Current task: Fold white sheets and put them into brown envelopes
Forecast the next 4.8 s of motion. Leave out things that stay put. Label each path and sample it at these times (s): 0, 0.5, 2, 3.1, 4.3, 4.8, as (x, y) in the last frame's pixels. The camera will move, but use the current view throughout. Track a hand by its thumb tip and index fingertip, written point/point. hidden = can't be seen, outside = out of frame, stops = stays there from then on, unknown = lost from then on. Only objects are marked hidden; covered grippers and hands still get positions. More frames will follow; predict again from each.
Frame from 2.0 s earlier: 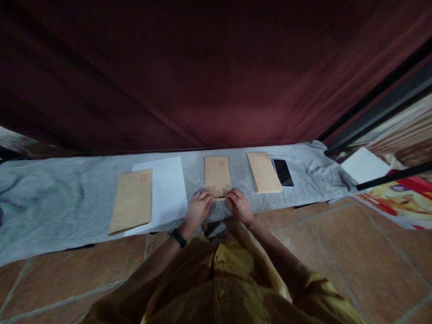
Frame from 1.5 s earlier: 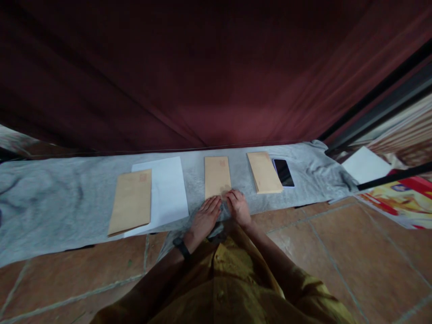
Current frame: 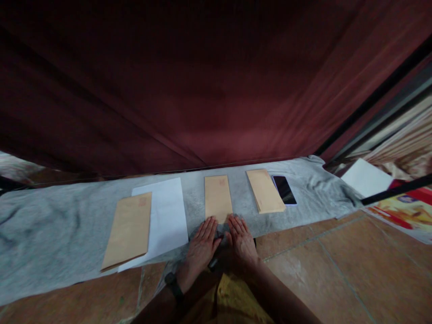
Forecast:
left hand: (217, 238)/(218, 222) (215, 240)/(213, 224) (214, 228)/(218, 223) (218, 222)/(216, 227) (214, 245)/(208, 226) (209, 220)/(203, 213)
right hand: (227, 234)/(224, 220) (223, 236)/(222, 220) (228, 212)/(229, 214) (225, 216)/(226, 222) (224, 236)/(226, 218) (229, 220)/(229, 216)

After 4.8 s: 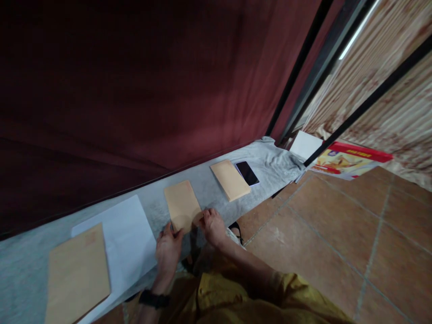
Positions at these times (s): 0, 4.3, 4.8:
brown envelope: (183, 205) (228, 179) (226, 180)
left hand: (180, 229)/(173, 224) (208, 182)/(209, 180) (220, 174)/(223, 172)
right hand: (202, 221)/(202, 217) (234, 167)/(230, 163) (233, 178)/(233, 179)

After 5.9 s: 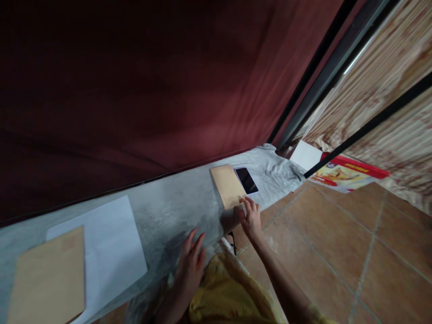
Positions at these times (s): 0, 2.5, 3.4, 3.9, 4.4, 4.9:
white paper sheet: (101, 255) (145, 237) (146, 235) (110, 176) (159, 229) (167, 222)
brown envelope: (49, 281) (13, 310) (9, 314) stops
left hand: (199, 250)/(204, 235) outside (117, 231)/(112, 238) (45, 197)/(31, 200) (125, 258)/(142, 235) (140, 249)/(155, 228)
right hand: (242, 212)/(238, 200) (184, 231)/(184, 231) (165, 213)/(170, 213) (156, 166)/(162, 161) (192, 208)/(186, 212) (181, 230)/(176, 219)

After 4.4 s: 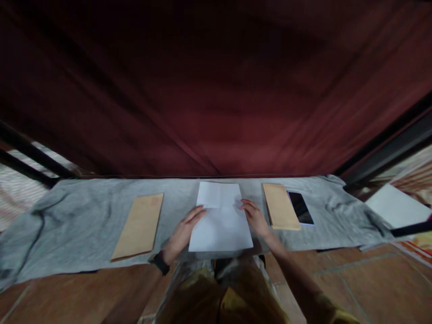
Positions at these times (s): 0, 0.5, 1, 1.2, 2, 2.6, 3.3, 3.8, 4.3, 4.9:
left hand: (194, 224)/(207, 214) (200, 225)/(211, 213) (212, 223)/(217, 212) (226, 230)/(225, 216) (227, 235)/(225, 221) (226, 234)/(224, 219) (224, 212)/(219, 200) (221, 222)/(219, 206) (215, 240)/(210, 224) (211, 243)/(207, 226)
right hand: (245, 209)/(240, 210) (233, 224)/(230, 213) (225, 234)/(223, 220) (227, 235)/(224, 220) (217, 209)/(214, 201) (223, 201)/(225, 192) (227, 221)/(228, 209) (227, 222)/(229, 209) (235, 223)/(237, 211) (257, 239)/(256, 224)

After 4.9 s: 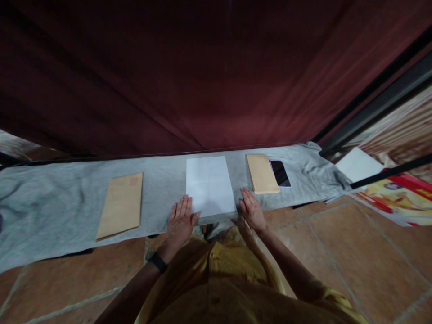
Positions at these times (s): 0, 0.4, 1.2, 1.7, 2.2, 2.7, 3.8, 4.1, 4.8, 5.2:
left hand: (197, 214)/(191, 199) (199, 218)/(203, 205) (208, 222)/(217, 216) (192, 223)/(199, 215) (194, 213)/(196, 212) (188, 198)/(190, 201) (186, 190)/(184, 191) stops
right hand: (240, 205)/(239, 192) (230, 216)/(225, 204) (235, 217)/(225, 208) (229, 211)/(224, 210) (230, 203)/(230, 208) (228, 187)/(229, 192) (225, 180)/(230, 183) (225, 179)/(230, 182) (227, 178)/(230, 178) (211, 186)/(211, 177)

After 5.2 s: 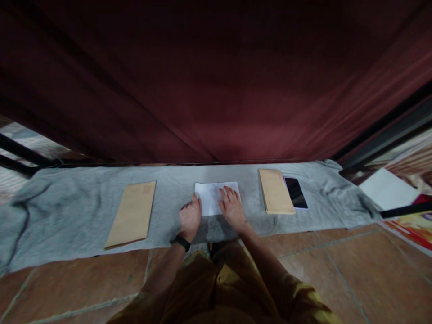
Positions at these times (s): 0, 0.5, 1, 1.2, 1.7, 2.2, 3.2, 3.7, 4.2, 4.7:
white paper sheet: (217, 198) (217, 198) (217, 198) (217, 198) (217, 197) (224, 198) (227, 200) (225, 200) stops
left hand: (199, 202)/(195, 202) (200, 204)/(201, 195) (215, 206)/(214, 194) (212, 208)/(208, 195) (209, 210)/(203, 197) (204, 205)/(202, 192) (214, 224)/(227, 214) (212, 228)/(225, 214) (223, 205)/(220, 192) (218, 197)/(215, 186)
right hand: (222, 200)/(222, 190) (219, 205)/(220, 193) (222, 204)/(223, 193) (229, 203)/(233, 192) (238, 194)/(238, 190) (237, 197)/(238, 200) (236, 218)/(235, 223) (231, 209)/(229, 198) (229, 204)/(228, 195) (225, 191)/(227, 182)

